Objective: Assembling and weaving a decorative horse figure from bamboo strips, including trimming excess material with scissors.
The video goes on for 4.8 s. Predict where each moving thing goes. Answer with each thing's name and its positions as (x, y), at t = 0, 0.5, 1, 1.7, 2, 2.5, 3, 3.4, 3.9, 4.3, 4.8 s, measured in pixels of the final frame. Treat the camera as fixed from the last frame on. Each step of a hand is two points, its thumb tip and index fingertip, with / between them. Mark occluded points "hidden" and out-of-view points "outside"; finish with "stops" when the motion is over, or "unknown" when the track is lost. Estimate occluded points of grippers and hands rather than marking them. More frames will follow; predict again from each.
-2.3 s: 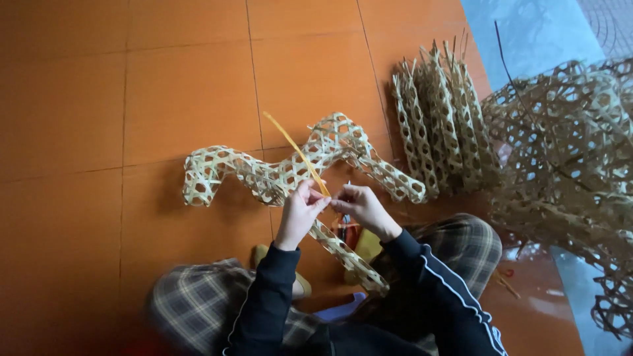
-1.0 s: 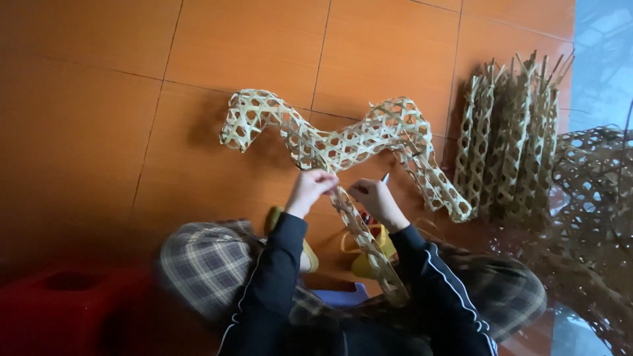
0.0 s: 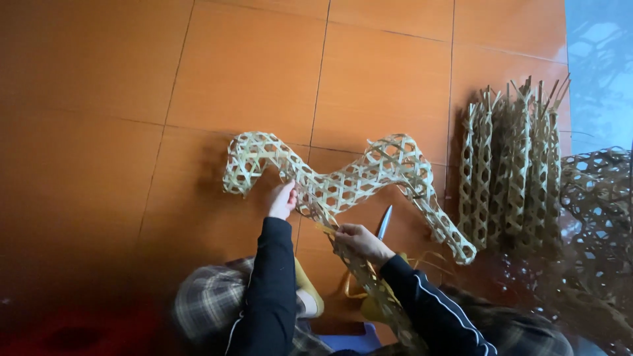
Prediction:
woven bamboo horse figure: (336, 192) (336, 191) (336, 189) (361, 184) (376, 190) (396, 219) (404, 213) (403, 223) (402, 219) (411, 228) (412, 230)
yellow tying ribbon: (327, 230) (327, 228) (334, 232) (344, 242) (362, 234) (396, 234) (405, 227) (408, 230) (390, 257) (360, 250) (374, 260)
left hand: (292, 178)/(294, 185) (291, 176)/(292, 186) (296, 177)/(301, 188) (313, 166)/(319, 189) (339, 181)/(342, 187) (368, 231)/(370, 220) (372, 229)/(374, 231) (374, 236)/(376, 249) (371, 227)/(378, 230) (381, 237)/(382, 234) (382, 237)/(384, 237)
right hand: (334, 238)/(335, 244) (335, 235)/(335, 240) (342, 236)/(344, 242) (348, 255)/(351, 263) (360, 244)/(357, 241) (400, 252)/(398, 253) (408, 241)/(399, 246) (412, 242)/(403, 246) (400, 274)/(393, 274) (376, 266)/(379, 264) (375, 273)/(372, 275)

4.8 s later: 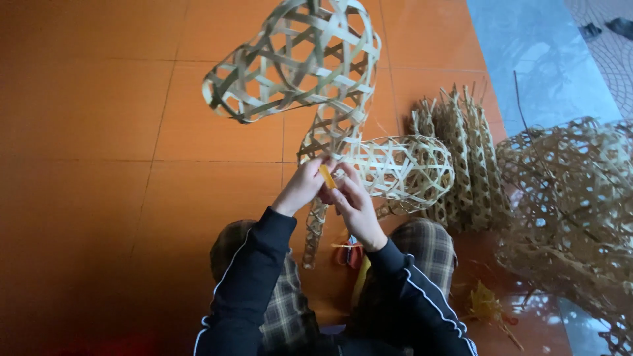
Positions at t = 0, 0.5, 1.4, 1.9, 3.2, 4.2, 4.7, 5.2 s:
woven bamboo horse figure: (358, 161) (362, 163) (359, 166) (367, 150) (357, 154) (362, 153) (366, 157) (360, 160)
yellow tying ribbon: (328, 179) (322, 184) (365, 156) (357, 144) (373, 208) (378, 205) (378, 209) (371, 214)
left hand: (334, 163)/(337, 170) (339, 160)/(342, 175) (342, 160)/(347, 162) (347, 159)/(350, 160) (339, 160)/(344, 161) (333, 158)/(336, 153) (339, 159)/(328, 147) (330, 166)/(328, 153)
right hand: (331, 188)/(329, 194) (337, 192)/(335, 192) (375, 163)/(374, 168) (356, 155)/(357, 155) (336, 154)/(337, 159) (342, 153)/(339, 156) (346, 152)/(346, 164) (340, 162)/(342, 173)

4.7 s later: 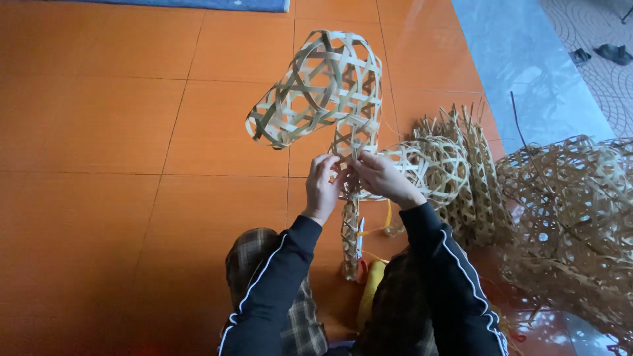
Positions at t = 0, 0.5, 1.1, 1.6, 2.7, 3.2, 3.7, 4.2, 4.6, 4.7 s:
yellow tying ribbon: (389, 215) (382, 219) (372, 219) (376, 222) (357, 171) (340, 186) (343, 212) (335, 209) (359, 214) (363, 215)
left hand: (350, 168)/(340, 157) (342, 174)/(340, 163) (340, 175)/(335, 170) (340, 173)/(339, 181) (351, 170)/(351, 181) (358, 175)/(355, 175) (360, 186)/(359, 183) (355, 186)/(351, 181) (349, 180)/(351, 192) (351, 179)/(350, 193)
right hand: (357, 161)/(357, 172) (351, 170)/(353, 181) (351, 168)/(349, 181) (350, 171)/(349, 185) (358, 181)/(362, 157) (343, 208)/(327, 193) (366, 171)/(356, 169) (356, 185)/(362, 190) (356, 176)/(353, 170) (356, 176)/(353, 170)

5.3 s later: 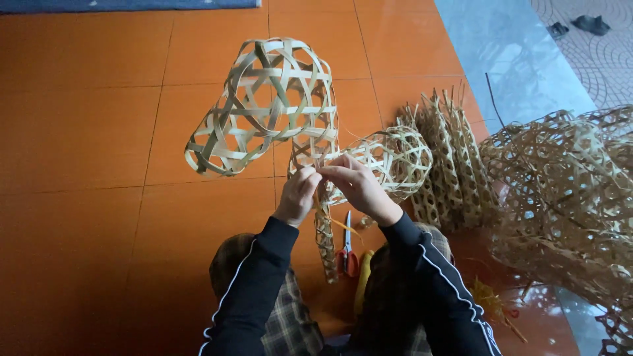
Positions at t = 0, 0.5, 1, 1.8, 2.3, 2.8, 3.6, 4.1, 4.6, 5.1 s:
woven bamboo horse figure: (341, 166) (349, 164) (351, 160) (348, 161) (349, 165) (348, 166) (346, 171) (356, 172) (355, 176) (362, 177)
yellow tying ribbon: (331, 218) (332, 218) (323, 200) (345, 209) (344, 186) (347, 192) (365, 233) (368, 235) (328, 173) (332, 174)
left hand: (317, 178)/(323, 174) (310, 172)/(307, 181) (337, 178)/(334, 185) (335, 176)/(332, 178) (330, 172)/(330, 168) (327, 170)/(330, 170) (328, 168)/(331, 169) (328, 176)/(324, 159) (326, 170)/(322, 165) (332, 181)/(330, 174)
right hand: (330, 173)/(318, 171) (342, 165)/(345, 171) (344, 165)/(342, 168) (326, 167)/(329, 167) (330, 175)/(333, 175) (338, 177)/(339, 176) (333, 176)/(330, 174) (336, 174)/(334, 172) (335, 180)/(327, 177) (332, 177)/(326, 177)

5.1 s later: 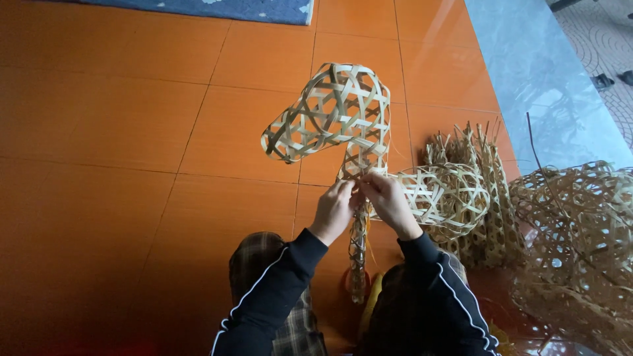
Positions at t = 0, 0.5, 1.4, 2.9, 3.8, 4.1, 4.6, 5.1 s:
woven bamboo horse figure: (388, 191) (387, 188) (340, 166) (339, 169) (330, 168) (331, 168) (331, 171) (327, 178)
yellow tying ribbon: (359, 184) (382, 230) (332, 214) (317, 205) (326, 211) (331, 213) (305, 192) (307, 213)
red-handled scissors: (357, 280) (357, 280) (360, 235) (348, 216) (366, 270) (352, 265) (327, 202) (327, 202)
left hand: (357, 191)/(357, 184) (360, 195)/(358, 196) (309, 155)/(313, 173) (306, 160)/(306, 176) (293, 155)/(297, 168) (292, 154)/(294, 166) (290, 160)/(296, 170) (282, 175)/(281, 173)
right hand: (360, 186)/(354, 185) (371, 175)/(372, 170) (338, 249)/(338, 248) (346, 229)/(339, 234) (370, 281)/(368, 286) (352, 279)/(356, 282) (328, 219)/(329, 210) (318, 236)/(324, 234)

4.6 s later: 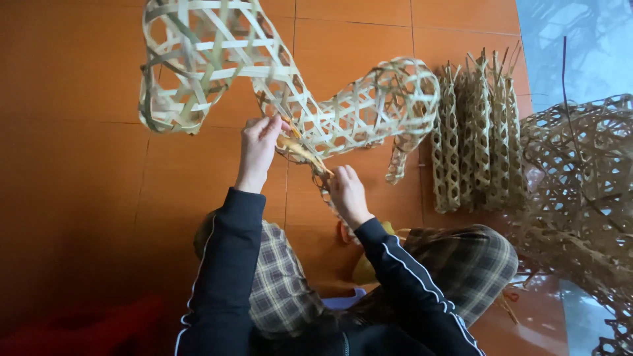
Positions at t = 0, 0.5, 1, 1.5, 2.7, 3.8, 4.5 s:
woven bamboo horse figure: (331, 127) (328, 131) (332, 151) (332, 149) stops
yellow tying ribbon: (302, 153) (306, 172) (318, 163) (325, 154) (318, 163) (319, 158) (371, 177)
left hand: (280, 119)/(288, 130) (277, 129)/(275, 127) (308, 171)/(305, 172) (310, 174)/(301, 177) (312, 164)/(309, 149) (307, 161)/(307, 161) (322, 176)/(321, 173)
right hand: (330, 180)/(331, 170) (320, 198)/(326, 194) (327, 192)/(327, 202) (326, 193)/(322, 203) (365, 178)/(372, 178) (327, 158)/(330, 158) (326, 163)/(329, 163)

